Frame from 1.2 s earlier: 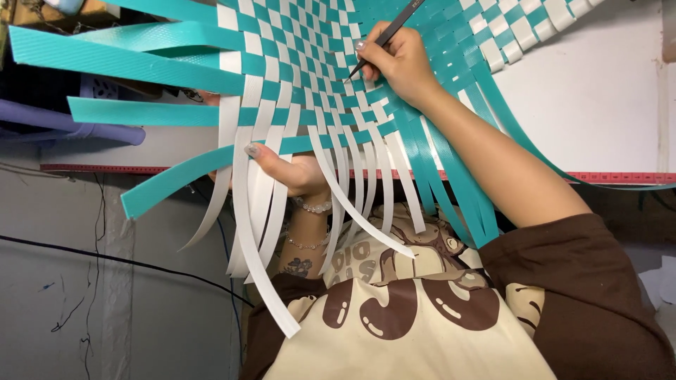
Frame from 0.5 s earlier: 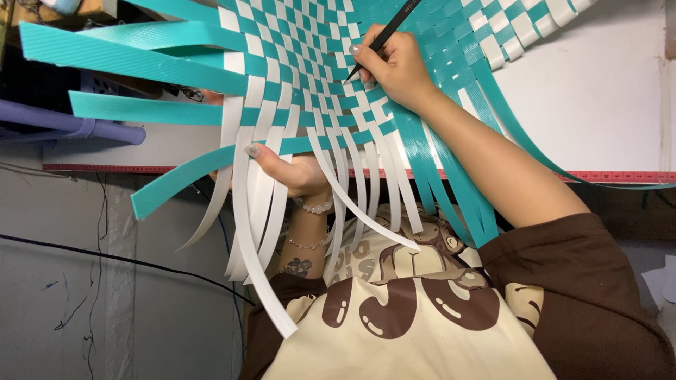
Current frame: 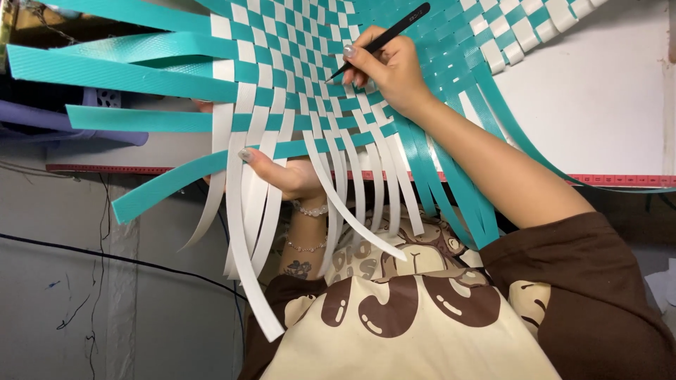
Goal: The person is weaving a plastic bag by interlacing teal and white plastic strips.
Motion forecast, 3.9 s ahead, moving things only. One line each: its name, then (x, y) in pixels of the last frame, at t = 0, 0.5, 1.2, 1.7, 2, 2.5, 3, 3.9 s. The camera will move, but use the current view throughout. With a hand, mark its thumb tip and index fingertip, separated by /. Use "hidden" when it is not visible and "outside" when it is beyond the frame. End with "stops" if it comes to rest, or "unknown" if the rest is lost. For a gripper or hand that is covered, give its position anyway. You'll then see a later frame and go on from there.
black tweezers: (379, 41) (373, 49) (377, 45) (372, 55) (373, 52) (367, 55) (381, 44) (364, 55)
left hand: (275, 148)/(249, 152) (272, 147)/(248, 150) (264, 153)/(244, 148) (259, 160)/(250, 152) stops
right hand: (342, 60)/(344, 67) (341, 62)/(344, 72) (340, 57)/(343, 65) (336, 66)/(337, 72) (337, 63)/(340, 71) (328, 66)/(329, 72) (341, 54)/(341, 62) (327, 67)/(327, 74)

